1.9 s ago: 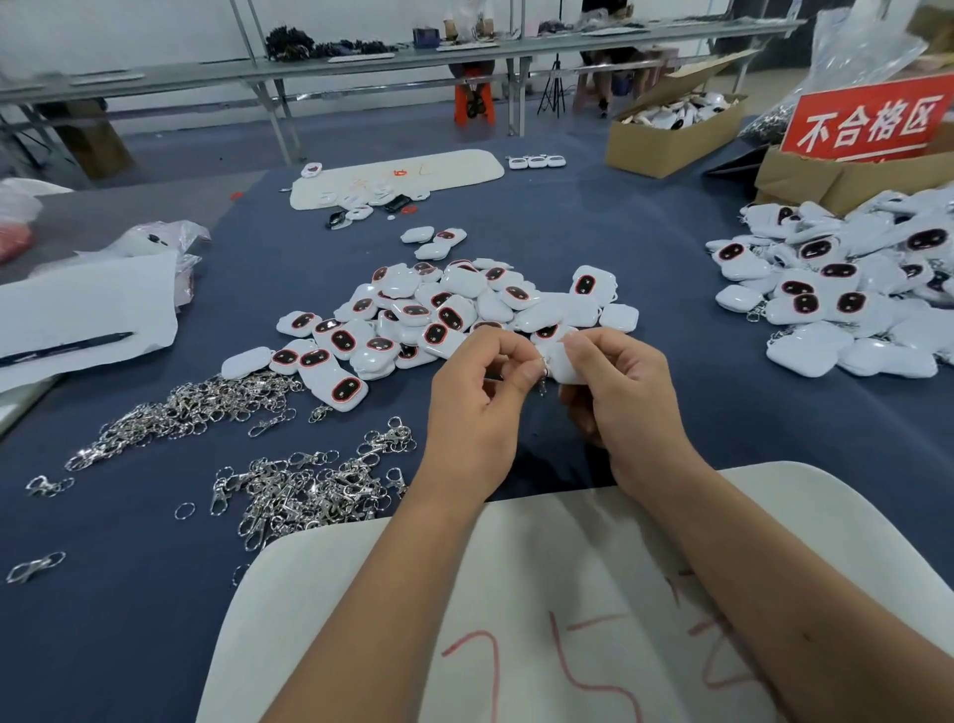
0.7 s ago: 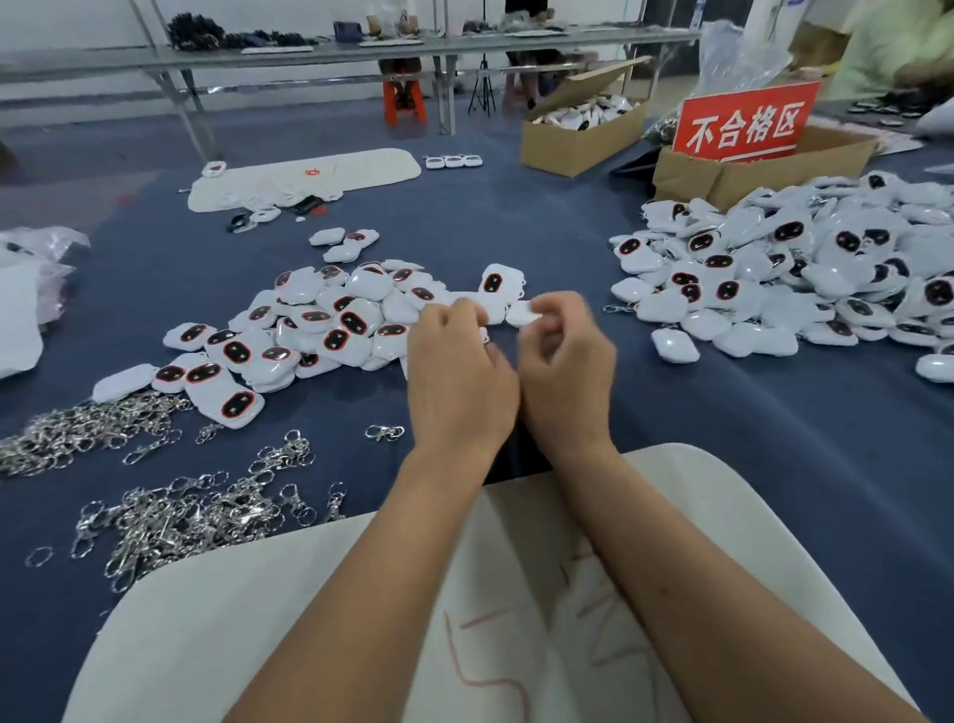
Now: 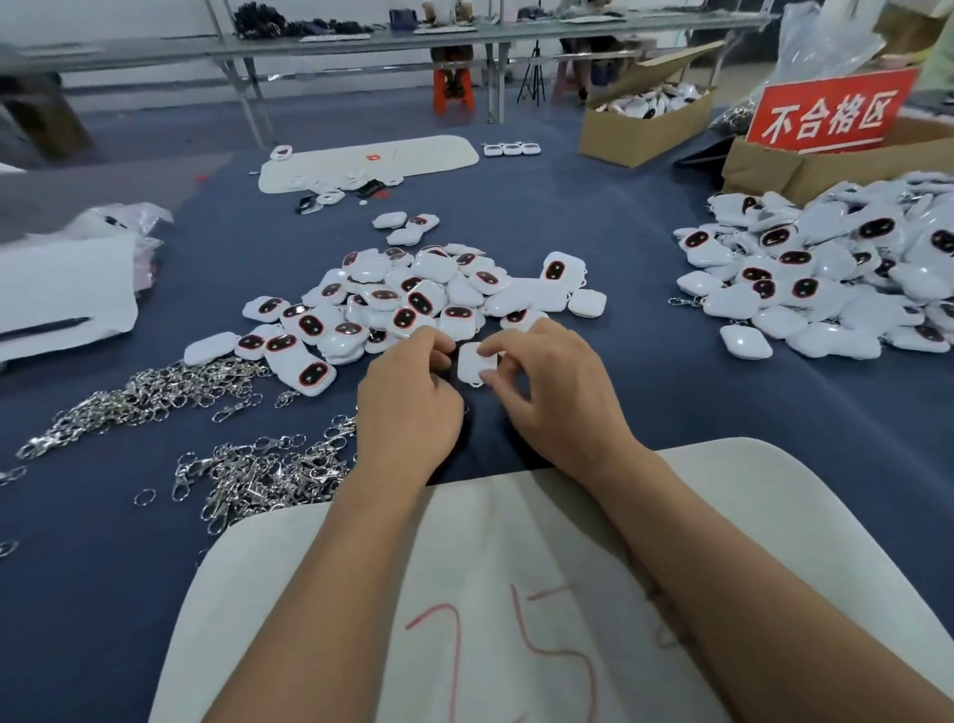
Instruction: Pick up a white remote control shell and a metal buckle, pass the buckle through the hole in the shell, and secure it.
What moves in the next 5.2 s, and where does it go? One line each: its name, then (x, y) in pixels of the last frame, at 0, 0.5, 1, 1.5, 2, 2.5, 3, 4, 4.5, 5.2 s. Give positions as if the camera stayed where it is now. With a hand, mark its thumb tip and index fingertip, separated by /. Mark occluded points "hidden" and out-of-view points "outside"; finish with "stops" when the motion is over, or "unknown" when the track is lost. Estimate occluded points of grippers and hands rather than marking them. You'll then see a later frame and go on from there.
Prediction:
white remote shell: (475, 362) (469, 363) (490, 363) (511, 363) (522, 355) (522, 349) (545, 339) (565, 348) stops
metal buckle: (465, 407) (465, 407) (475, 410) (469, 395) (468, 388) (474, 391) (491, 371) (513, 353) (502, 359) (505, 358)
left hand: (419, 386)/(453, 347) (409, 378)/(444, 346) (447, 409)/(483, 405) (467, 385)/(457, 388) (468, 403)/(472, 385) (463, 407)/(473, 393) (488, 362)/(489, 370) (507, 350)/(510, 352) (492, 356)/(495, 361) (486, 344)/(500, 356)
right hand: (493, 373)/(486, 355) (484, 377)/(483, 381) (497, 388)/(447, 343) (520, 337)/(535, 376) (480, 380)/(456, 368) (487, 381)/(492, 384) (504, 358)/(498, 357) (523, 336)/(518, 343) (516, 343)/(507, 342) (521, 340)/(515, 347)

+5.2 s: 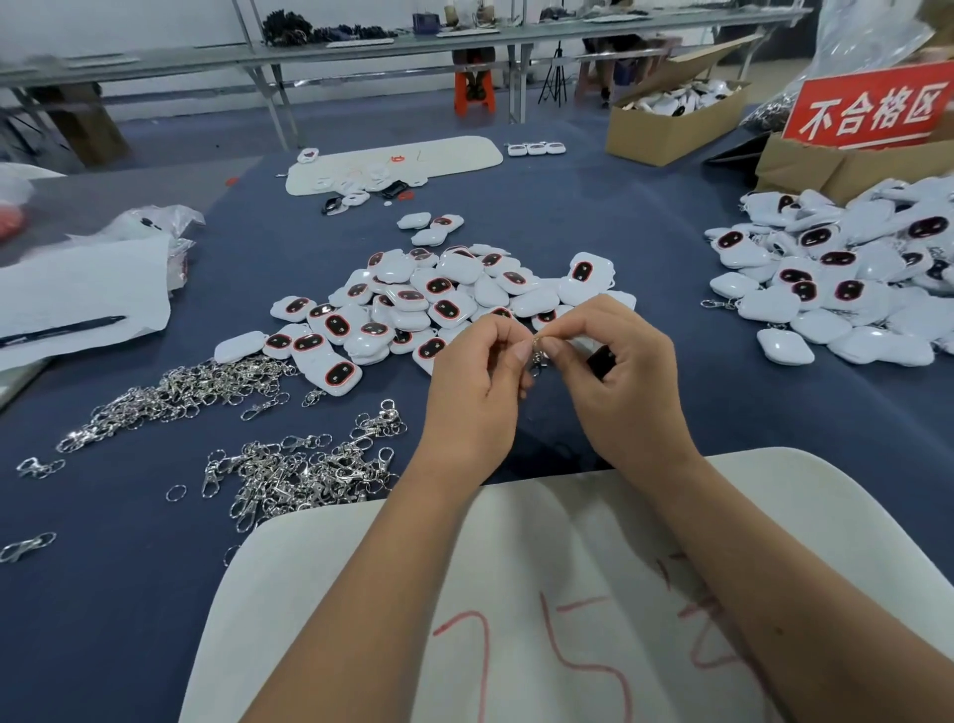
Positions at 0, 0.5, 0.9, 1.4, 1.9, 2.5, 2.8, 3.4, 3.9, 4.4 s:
white remote shell: (592, 353) (589, 352) (590, 348) (570, 343) (573, 348) (568, 349) (571, 346) (563, 345) stops
metal buckle: (537, 359) (532, 355) (538, 352) (534, 379) (537, 389) (536, 391) (534, 376) (537, 358) stops
left hand: (514, 345)/(529, 357) (504, 340)/(520, 351) (518, 330)/(528, 344) (517, 364)/(526, 375) (515, 367)/(528, 377) (507, 367)/(521, 377) (512, 361)/(523, 371) (520, 355)/(533, 347) (510, 350)/(522, 352) (518, 354)/(529, 350)
right hand: (550, 342)/(544, 348) (557, 335)/(547, 345) (553, 330)/(546, 339) (548, 346)/(558, 323) (574, 340)/(554, 334) (566, 343)/(551, 336) (570, 338)/(553, 336) (570, 329)/(556, 337) (559, 326)/(554, 341) (550, 314)/(561, 335)

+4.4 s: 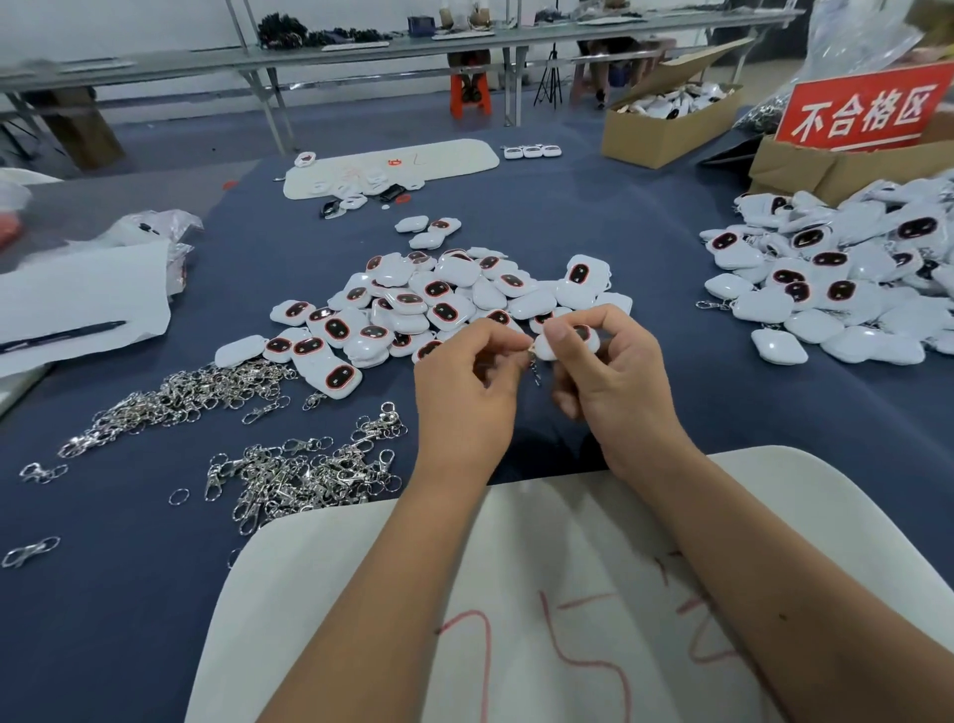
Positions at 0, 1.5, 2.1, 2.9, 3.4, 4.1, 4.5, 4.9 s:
white remote shell: (565, 341) (549, 336) (552, 333) (556, 336) (621, 312) (736, 335) stops
metal buckle: (532, 362) (512, 345) (515, 347) (500, 353) (593, 340) hidden hidden hidden
white remote shell: (433, 357) (433, 357) (433, 357) (433, 357) (433, 357) (478, 336) (434, 359) (434, 359)
metal buckle: hidden hidden hidden hidden (449, 480) (449, 482) (449, 483) (481, 408)
left hand: (516, 356)/(527, 353) (502, 348)/(503, 342) (512, 353)/(503, 340) (509, 354)/(499, 349) (581, 337)/(587, 330) (457, 364)/(460, 342) (381, 398)/(419, 397) (412, 392)/(448, 375)
right hand: (548, 317)/(559, 338) (539, 339)/(538, 327) (546, 336)/(540, 320) (553, 329)/(545, 322) (619, 304)/(629, 300) (518, 369)/(516, 373) (435, 456)/(440, 438) (488, 377)/(502, 367)

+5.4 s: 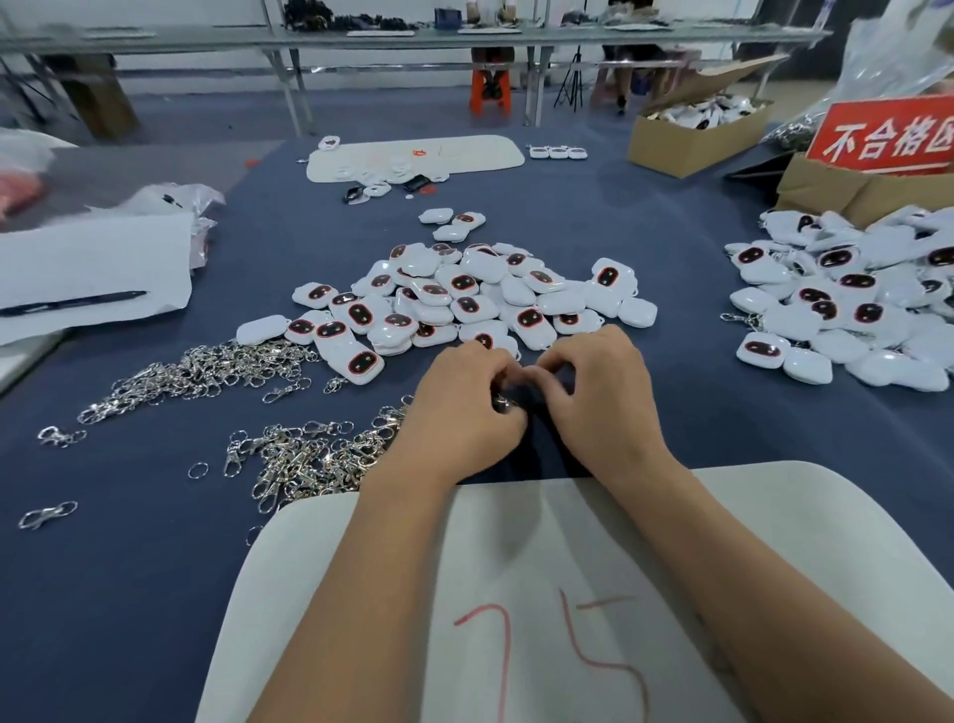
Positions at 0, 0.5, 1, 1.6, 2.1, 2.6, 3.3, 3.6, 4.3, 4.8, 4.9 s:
white remote shell: (489, 338) (508, 355) (538, 381) (597, 357) (613, 352) (616, 352) (613, 359) (609, 358) (607, 362) (618, 354) (618, 355)
metal buckle: (502, 401) (499, 376) (496, 352) (528, 356) (549, 352) (546, 359) (542, 368) (539, 361) (542, 368) (542, 359) (538, 359)
left hand: (511, 407)/(521, 392) (504, 390)/(519, 390) (481, 333)/(493, 334) (521, 343)/(527, 333) (539, 358)/(545, 360) (533, 351)/(537, 356) (526, 358)/(533, 367) (530, 353)/(531, 360) (522, 364)/(531, 371) (533, 349)/(537, 356) (528, 347)/(534, 355)
right hand: (536, 367)/(537, 371) (525, 381)/(530, 369) (512, 379)/(524, 385) (532, 358)/(533, 372) (556, 343)/(542, 345) (551, 341)/(540, 346) (551, 350)/(537, 351) (550, 353)/(537, 361) (555, 353)/(540, 357) stops

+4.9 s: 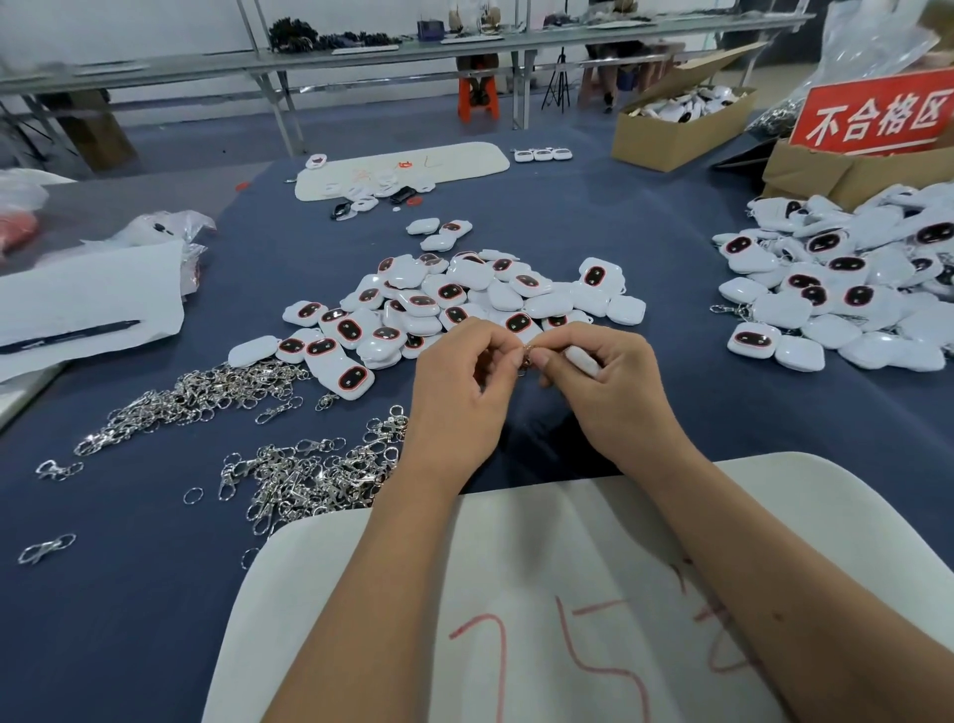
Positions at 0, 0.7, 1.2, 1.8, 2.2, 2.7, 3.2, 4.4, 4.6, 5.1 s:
white remote shell: (583, 359) (582, 359) (592, 334) (588, 339) (588, 349) (583, 353) (584, 349) (578, 352) (576, 356) (576, 341)
metal buckle: (525, 364) (525, 365) (545, 381) (552, 383) (555, 388) (549, 391) (553, 369) (544, 381) (543, 396) (549, 351)
left hand: (514, 352)/(519, 360) (510, 355)/(515, 363) (531, 368)/(533, 375) (536, 370)/(542, 380) (539, 371)/(543, 382) (528, 375)/(533, 387) (543, 359)/(549, 369) (522, 369)/(542, 373) (526, 375)/(543, 380) (542, 349)/(540, 343)
right hand: (540, 353)/(528, 360) (535, 351)/(526, 364) (571, 321)/(566, 311) (577, 318)/(572, 325) (583, 339)/(566, 349) (575, 343)/(564, 356) (588, 337)/(573, 348) (559, 319)/(583, 352) (553, 320)/(580, 356) (592, 301)/(572, 337)

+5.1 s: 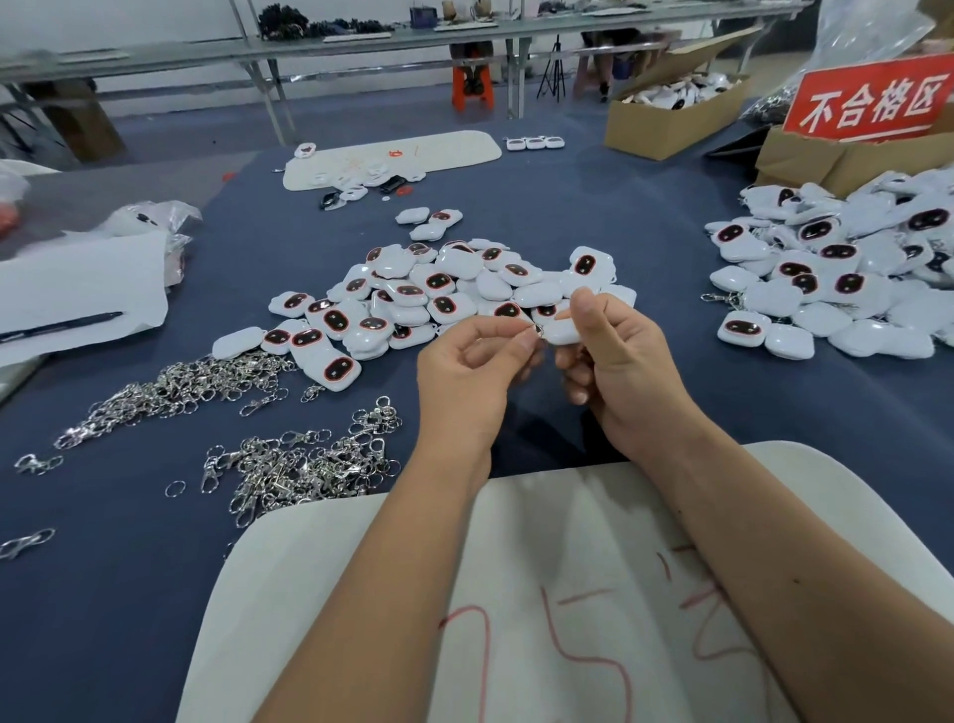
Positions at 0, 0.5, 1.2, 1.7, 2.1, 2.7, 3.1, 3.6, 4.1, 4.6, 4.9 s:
white remote shell: (563, 329) (571, 341) (563, 332) (564, 338) (557, 327) (562, 340) (569, 321) (675, 305) (855, 318) stops
metal buckle: (537, 340) (538, 358) (514, 343) (515, 353) (519, 334) (529, 357) (522, 336) (636, 309) hidden hidden hidden
white remote shell: hidden hidden hidden hidden hidden hidden hidden hidden (565, 336) (492, 356) (487, 360)
left hand: (529, 338)/(527, 332) (518, 357)/(532, 359) (526, 349)/(527, 338) (520, 357)/(529, 353) (531, 344)/(520, 330) (514, 355)/(534, 351) (503, 343)/(500, 333) (620, 304)/(627, 305) (536, 350)/(547, 346) (444, 361)/(463, 356) (391, 433)/(327, 410)
right hand: (579, 289)/(560, 326) (556, 296)/(567, 340) (575, 288)/(559, 331) (547, 302)/(557, 335) (570, 294)/(555, 322) (550, 302)/(554, 332) (589, 286)/(572, 312) (680, 284)/(695, 291) (569, 354)/(545, 320) (519, 366)/(514, 335) (513, 384)/(485, 359)

